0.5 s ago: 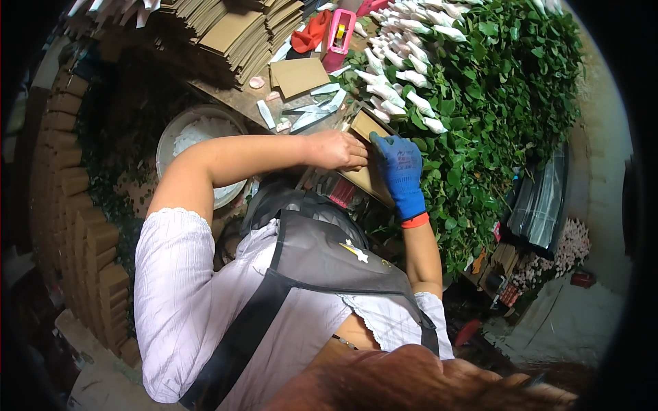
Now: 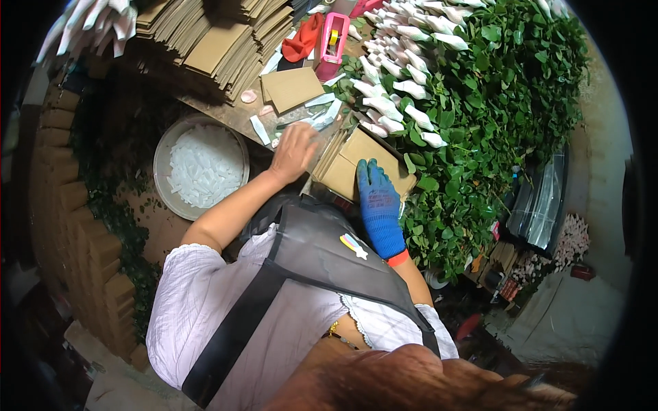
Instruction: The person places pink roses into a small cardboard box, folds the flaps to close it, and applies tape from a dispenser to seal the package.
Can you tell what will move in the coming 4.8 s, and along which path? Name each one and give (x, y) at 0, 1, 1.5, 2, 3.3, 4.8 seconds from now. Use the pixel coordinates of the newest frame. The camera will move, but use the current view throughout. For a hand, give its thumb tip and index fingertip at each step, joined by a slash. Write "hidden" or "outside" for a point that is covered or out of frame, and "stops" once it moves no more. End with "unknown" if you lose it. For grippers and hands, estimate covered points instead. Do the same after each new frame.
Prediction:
black stapler: hidden (327, 155) (306, 178) (313, 169) (386, 204) (313, 122)
left hand: (319, 149)/(318, 133) (300, 164)/(308, 152) (295, 169)/(299, 161) (307, 156)/(307, 150) (347, 201)/(377, 161) (311, 133)/(313, 106)
right hand: (368, 186)/(364, 160) (369, 196)/(367, 164) (375, 191)/(370, 161) (372, 191)/(371, 162) (362, 227)/(400, 197) (395, 202)/(410, 192)

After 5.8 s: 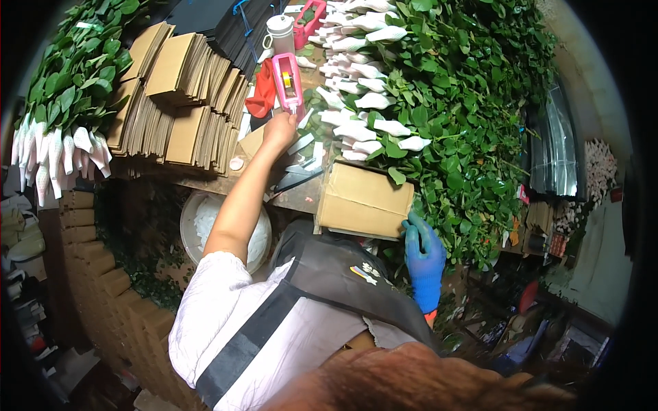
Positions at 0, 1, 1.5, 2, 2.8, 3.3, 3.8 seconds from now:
left hand: (295, 113)/(289, 122) (355, 198)/(340, 206) (322, 215)/(297, 214) (282, 98)/(278, 104) (297, 113)/(295, 119) (376, 176)/(370, 172) (406, 179)/(405, 177)
right hand: (412, 229)/(414, 216) (390, 218)/(391, 205) (370, 194)/(370, 177) (325, 202)/(317, 191) (307, 168)/(312, 170) (410, 269)/(386, 264) (378, 239)/(371, 239)

